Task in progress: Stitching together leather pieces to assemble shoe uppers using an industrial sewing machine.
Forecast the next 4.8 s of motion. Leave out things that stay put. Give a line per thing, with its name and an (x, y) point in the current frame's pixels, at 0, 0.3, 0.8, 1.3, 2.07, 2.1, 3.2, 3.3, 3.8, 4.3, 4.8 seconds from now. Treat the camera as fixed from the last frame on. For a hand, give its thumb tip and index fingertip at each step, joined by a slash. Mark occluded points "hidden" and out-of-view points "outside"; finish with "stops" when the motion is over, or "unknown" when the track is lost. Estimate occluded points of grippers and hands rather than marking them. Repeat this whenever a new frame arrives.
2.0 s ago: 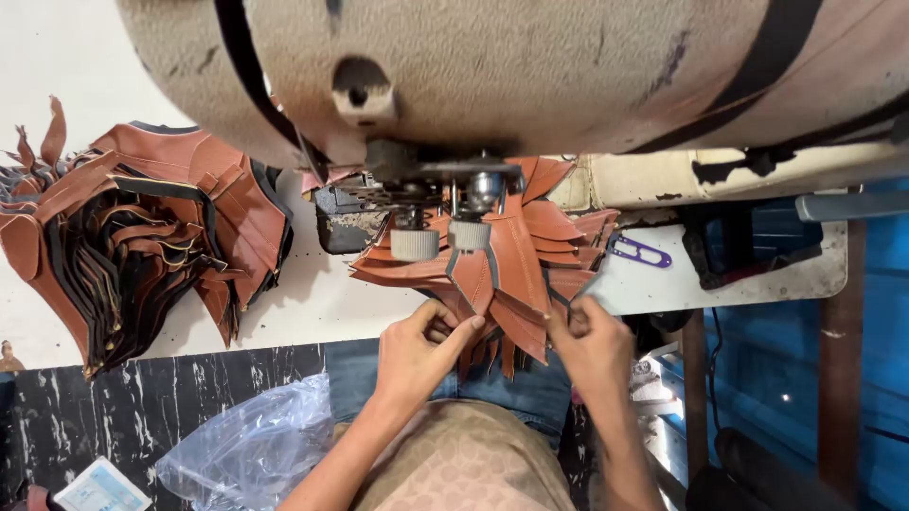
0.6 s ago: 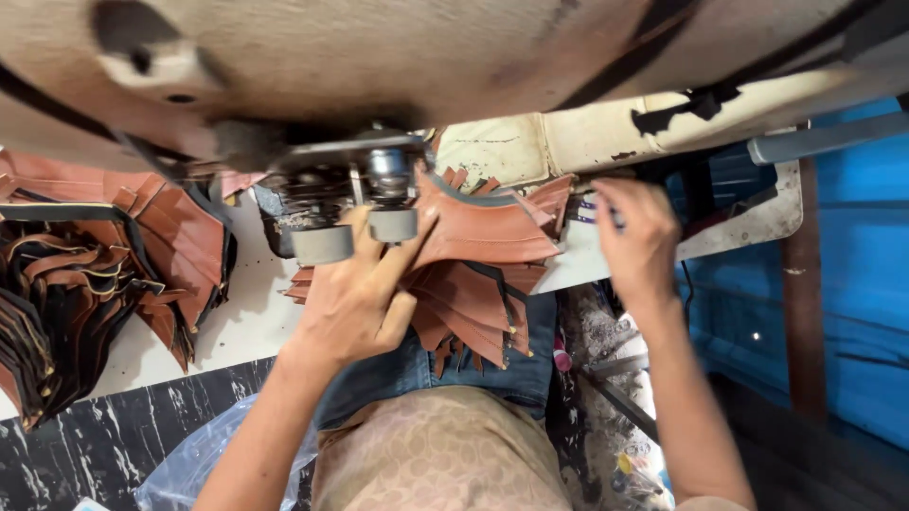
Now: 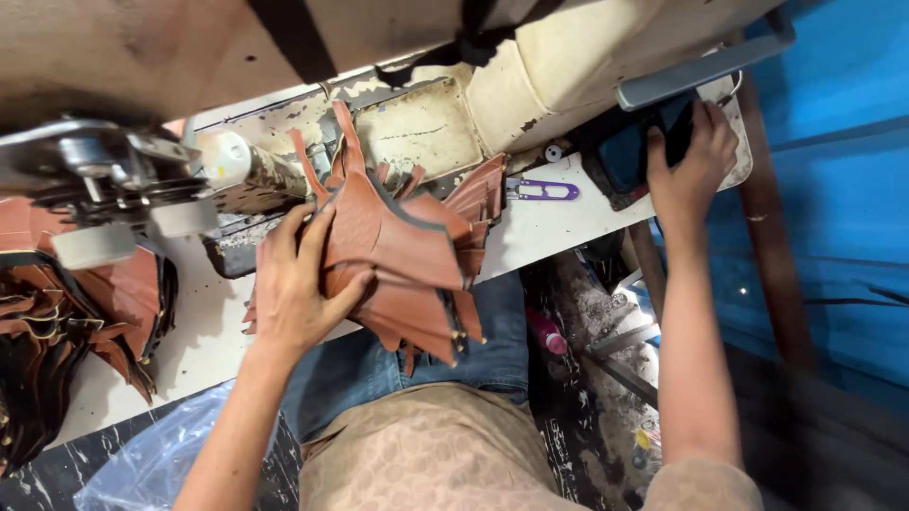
stack of brown leather uppers: (398, 263) (402, 254) (413, 270) (400, 247) (388, 250) (386, 252) (392, 264) (389, 265) (391, 245) (401, 225) (398, 216)
bundle of brown leather uppers: hidden hidden hidden (310, 312) (276, 332) (277, 325) (615, 337) (649, 343) (737, 392) (769, 417) (741, 404)
left hand: (365, 272)/(319, 206) (371, 312)/(315, 189) (353, 339)/(351, 228) (291, 352)/(243, 261) (263, 375)/(216, 282) (271, 374)/(222, 280) (337, 344)/(347, 274) (336, 356)/(340, 271) (352, 322)/(338, 249) (364, 300)/(351, 231) (366, 293)/(346, 235)
right hand: (652, 135)/(695, 100) (634, 155)/(676, 128) (474, 261)/(487, 222) (429, 295)/(454, 243) (418, 318)/(425, 299) (416, 321)/(421, 303) (595, 395)/(606, 364) (632, 388)/(641, 348) (715, 430)/(732, 384) (745, 458)/(763, 412) (715, 443)/(740, 398)

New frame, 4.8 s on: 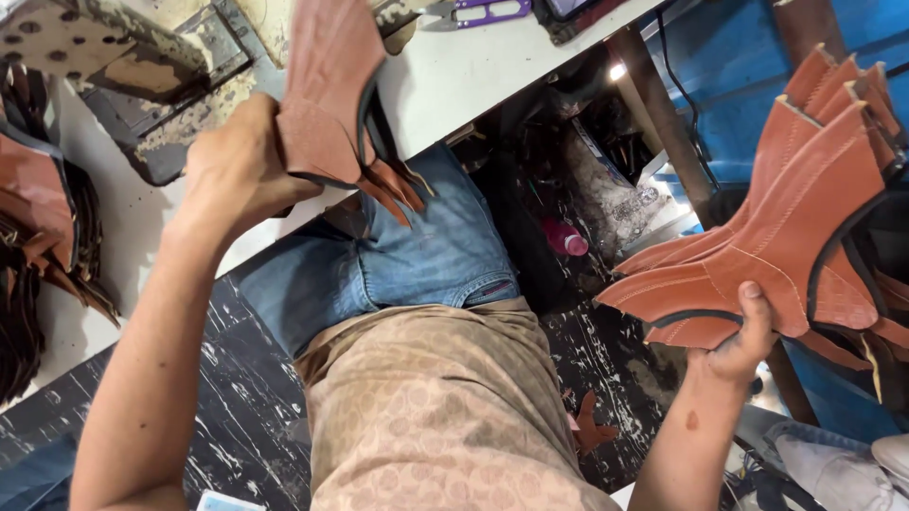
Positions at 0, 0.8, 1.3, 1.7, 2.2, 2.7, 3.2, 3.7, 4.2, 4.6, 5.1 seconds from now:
stack of brown leather uppers: (334, 99) (323, 138) outside (260, 7) outside (239, 20) (239, 20) (239, 20) (239, 20) (239, 20) (244, 8)
left hand: (315, 198)/(270, 129) (356, 213)/(291, 132) (325, 80)/(181, 7) (318, 79)/(162, 3) (316, 79)/(163, 12) (505, 22)/outside (454, 25)/outside (448, 41)/outside (447, 44)/(455, 6) (456, 56)/(438, 0) (282, 117)/(237, 63)
right hand: (748, 291)/(777, 236) (378, 182)/(364, 158) outside outside outside outside outside (518, 259)/(532, 227) (522, 243)/(533, 224) (525, 248)/(535, 228) (534, 250)/(549, 234)

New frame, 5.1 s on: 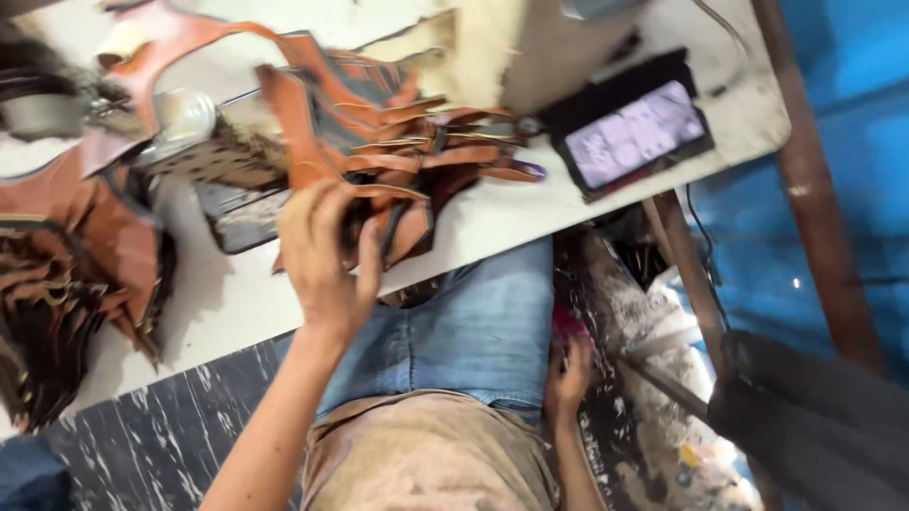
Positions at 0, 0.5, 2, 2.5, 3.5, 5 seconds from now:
stack of brown leather uppers: (369, 149) (392, 194) (96, 310) stops
brown leather shoe upper: hidden hidden (160, 344) (175, 321) (137, 256) (160, 258)
left hand: (379, 231)/(362, 198) (334, 225)/(317, 225) (207, 338)/(135, 310) (164, 296)/(115, 249) (154, 287)/(124, 260) (215, 287)/(208, 278)
right hand: (556, 349)/(571, 336) (473, 233)/(462, 219) (238, 312)/(237, 301) (258, 246)/(250, 229) (262, 242)/(251, 220) (272, 236)/(286, 207)

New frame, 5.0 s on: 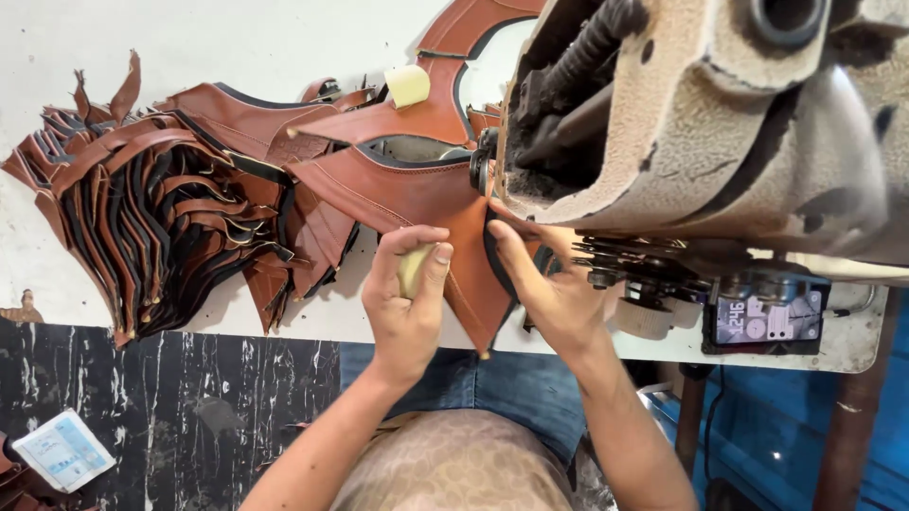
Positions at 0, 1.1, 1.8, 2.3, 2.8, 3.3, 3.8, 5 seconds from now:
brown leather shoe upper: (433, 206) (468, 115) (473, 82) (473, 82) hidden hidden hidden hidden
brown leather shoe upper: hidden hidden (475, 281) (473, 268) (461, 215) (468, 156) (438, 119) (447, 164)
left hand: (445, 251)/(439, 238) (447, 220)/(431, 158) (463, 285)/(447, 235) (457, 219)/(454, 201) (441, 253)/(441, 231) (451, 162)/(461, 142) (422, 160)/(419, 153) (467, 279)/(422, 219)
right hand: (511, 232)/(509, 203) (510, 219)/(526, 226) (519, 297)/(532, 245) (500, 233)/(496, 209) (516, 234)/(501, 209) (502, 234)/(493, 217) (561, 231)/(562, 204) (505, 235)/(501, 210)

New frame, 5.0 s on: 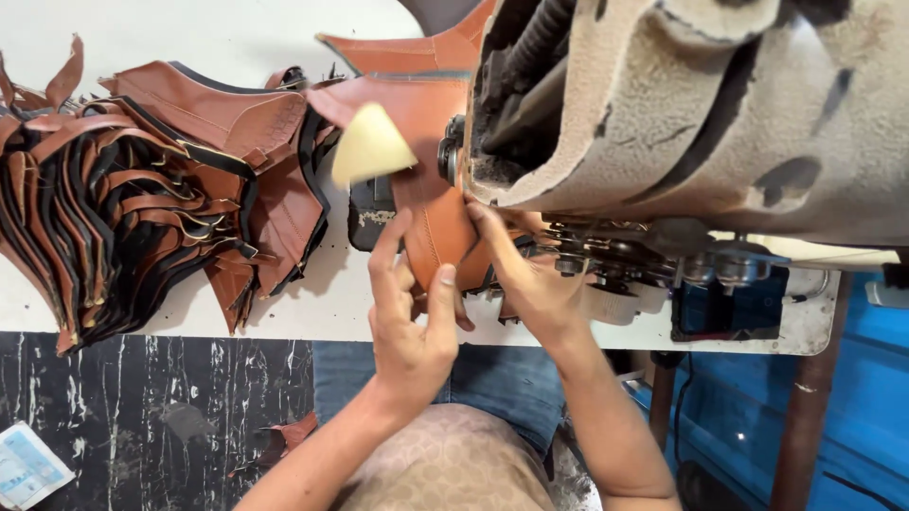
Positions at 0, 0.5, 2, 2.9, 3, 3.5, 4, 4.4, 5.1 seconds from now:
brown leather shoe upper: (426, 156) (438, 96) (469, 39) hidden hidden hidden hidden hidden hidden
brown leather shoe upper: hidden hidden (443, 209) (412, 122) (380, 130) (396, 185) (420, 144) (453, 96) (458, 61)
left hand: (449, 273)/(402, 212) (418, 201)/(400, 140) (414, 234)/(414, 214) (389, 150)/(392, 145) (387, 182)/(391, 169) (432, 244)/(421, 210) (440, 261)/(389, 197) (427, 210)/(399, 132) (440, 244)/(433, 188)
right hand: (486, 228)/(482, 203) (509, 226)/(510, 216) (488, 226)/(476, 201) (509, 227)/(499, 207) (522, 227)/(517, 205) (474, 226)/(471, 198) (539, 224)/(495, 203) (495, 216)/(502, 202) (489, 234)/(491, 203)

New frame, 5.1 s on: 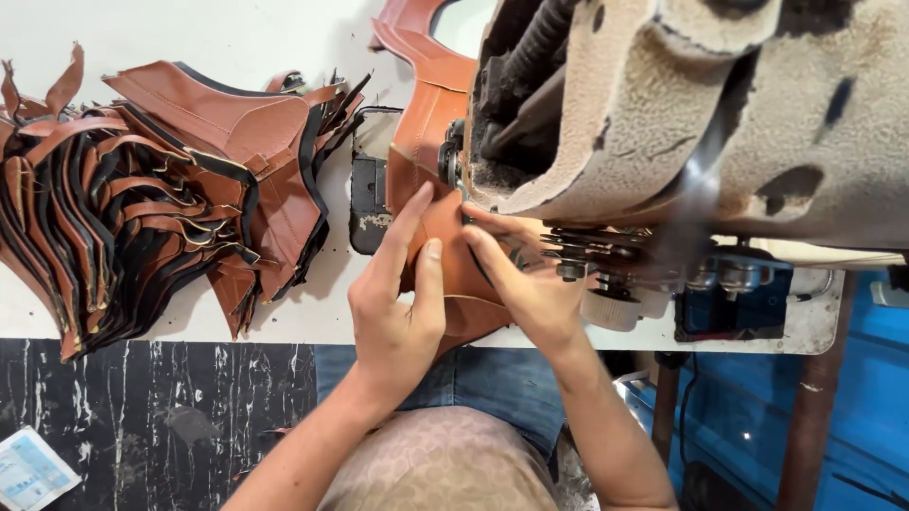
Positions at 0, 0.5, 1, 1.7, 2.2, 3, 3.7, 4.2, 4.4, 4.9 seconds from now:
brown leather shoe upper: (452, 270) (438, 228) (429, 201) (433, 116) (380, 200) (400, 146) (420, 107) (421, 80) (426, 81) (440, 78)
brown leather shoe upper: hidden hidden hidden hidden hidden hidden hidden (487, 221) (511, 259) (441, 272)
left hand: (430, 248)/(420, 191) (450, 275)/(427, 277) (393, 223)/(401, 201) (391, 131)/(405, 111) (408, 238)/(408, 218) (434, 281)/(381, 219) (406, 202)/(387, 130) (434, 257)/(381, 202) (409, 188)/(411, 145) (425, 267)/(409, 217)
right hand: (481, 236)/(483, 204) (478, 235)/(470, 205) (476, 232)/(467, 208) (480, 241)/(472, 214) (504, 232)/(500, 209) (481, 238)/(470, 210) (513, 224)/(520, 207) (466, 223)/(509, 194) (492, 225)/(521, 206) (474, 251)/(488, 207)

